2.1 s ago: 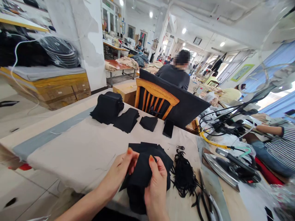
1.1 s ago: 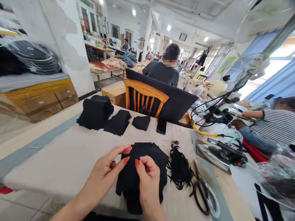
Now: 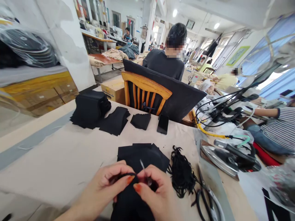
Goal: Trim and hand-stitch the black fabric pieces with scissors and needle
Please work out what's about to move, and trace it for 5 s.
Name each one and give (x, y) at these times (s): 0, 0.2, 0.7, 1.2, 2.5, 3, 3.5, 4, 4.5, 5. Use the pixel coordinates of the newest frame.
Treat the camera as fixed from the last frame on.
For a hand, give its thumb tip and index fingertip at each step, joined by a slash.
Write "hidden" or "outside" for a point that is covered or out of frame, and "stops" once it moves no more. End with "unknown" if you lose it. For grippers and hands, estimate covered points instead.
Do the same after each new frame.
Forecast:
black fabric piece: (129, 200) (121, 216) outside outside outside outside outside outside outside outside
needle tool with dark handle: (146, 174) (144, 195) (128, 218) (126, 216) (127, 214) (128, 209) (133, 207) (119, 209) (118, 209) (120, 212)
left hand: (134, 176)/(136, 182) (129, 191)/(131, 196) (121, 203)/(124, 210) (121, 202)/(124, 208) (119, 199)/(122, 213) (122, 194)/(119, 209) (119, 190)/(122, 190) (116, 196)/(119, 200) (116, 196)/(118, 203) (115, 198)/(118, 213)
right hand: (142, 176)/(140, 179) (139, 193)/(132, 203) (142, 208)/(139, 209) (139, 205)/(140, 211) (136, 204)/(139, 220) (131, 199)/(129, 218) (119, 200)/(125, 210) (132, 199)/(129, 206) (131, 197)/(133, 208) (126, 200)/outside

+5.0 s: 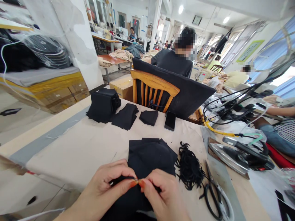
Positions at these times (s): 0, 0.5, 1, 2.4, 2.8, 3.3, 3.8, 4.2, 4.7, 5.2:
black fabric piece: (129, 200) (125, 199) (126, 192) (76, 175) (86, 164) (86, 164) (86, 163) (84, 164) (81, 165) (90, 161)
right hand: (143, 178)/(144, 199) (147, 181)/(143, 195) (142, 180)/(135, 203) (98, 151)/(101, 156) (103, 144)/(99, 144) (91, 151)/(88, 150) (90, 150)/(87, 151) (91, 151)/(85, 149) (92, 151)/(84, 149) (110, 142)/(103, 143)

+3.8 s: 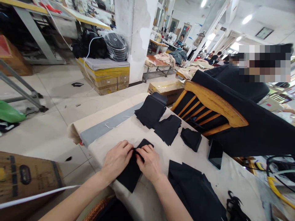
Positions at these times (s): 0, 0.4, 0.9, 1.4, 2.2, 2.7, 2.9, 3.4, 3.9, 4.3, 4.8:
left hand: (131, 149)/(133, 150) (131, 147)/(133, 149) (130, 145)/(132, 145) (130, 161)/(142, 155) (143, 159)/(146, 156) (143, 156)/(146, 155) (143, 156)/(146, 155) (145, 156)/(146, 157) (140, 160)/(148, 157) (142, 163)/(148, 159) (142, 166)/(149, 158)
right hand: (139, 154)/(136, 153) (139, 156)/(135, 150) (140, 155)/(134, 150) (157, 153)/(151, 152) (151, 161)/(148, 160) (148, 161)/(149, 162) (149, 162)/(148, 161) (148, 160)/(149, 159) (153, 163)/(150, 163) (155, 164)/(152, 163) (157, 169)/(151, 163)

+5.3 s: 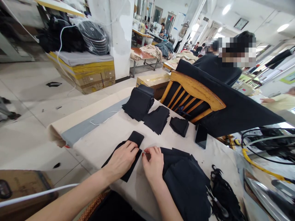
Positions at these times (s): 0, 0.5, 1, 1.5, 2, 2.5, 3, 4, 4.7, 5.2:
black fabric piece: (128, 157) (130, 158) (128, 156) (127, 153) (125, 159) (128, 154) (125, 154) (120, 152) (136, 159) (121, 155)
left hand: (135, 152)/(139, 151) (136, 151)/(139, 150) (134, 162)/(140, 151) (130, 175)/(135, 156) (122, 143)/(126, 140) (123, 153)/(135, 145) (134, 165)/(139, 152) (139, 155)/(136, 147) (133, 155)/(138, 156) (118, 143)/(125, 139)
right hand: (146, 154)/(144, 153) (143, 152)/(142, 152) (147, 153)/(141, 150) (137, 149)/(135, 139) (136, 149)/(134, 139) (129, 155)/(135, 139) (154, 149)/(142, 144) (137, 132)/(138, 130) (147, 144)/(147, 148) (134, 134)/(136, 136)

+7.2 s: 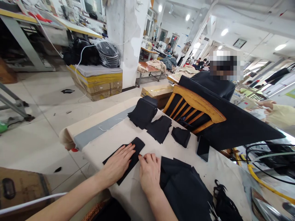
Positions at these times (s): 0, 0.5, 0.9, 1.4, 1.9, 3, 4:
black fabric piece: (124, 160) (124, 156) (128, 154) (127, 162) (120, 162) (121, 160) (133, 164)
left hand: (128, 159)/(136, 152) (135, 164)/(140, 151) (141, 170)/(146, 155) (129, 165)/(133, 157) (122, 145)/(122, 143) (125, 141)/(124, 144) (154, 174)/(154, 171)
right hand: (143, 162)/(138, 155) (143, 163)/(139, 155) (161, 197)/(154, 190) (154, 190)/(146, 185) (121, 164)/(126, 148) (124, 165)/(128, 147) (196, 211)/(190, 211)

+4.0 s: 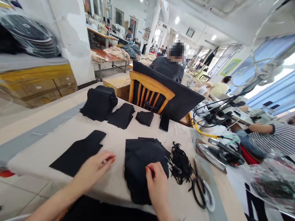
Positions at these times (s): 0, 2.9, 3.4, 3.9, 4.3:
black fabric piece: (144, 175) (136, 178) (127, 183) (125, 185) (130, 183)
left hand: (113, 158)/(115, 156) (136, 174)/(129, 176) (129, 171)/(137, 168) (129, 175)/(134, 171) (132, 187)/(134, 184)
right hand: (150, 169)/(145, 172) (150, 179)/(144, 173) (138, 188)/(134, 190) (142, 188)/(129, 189) (142, 175)/(138, 180)

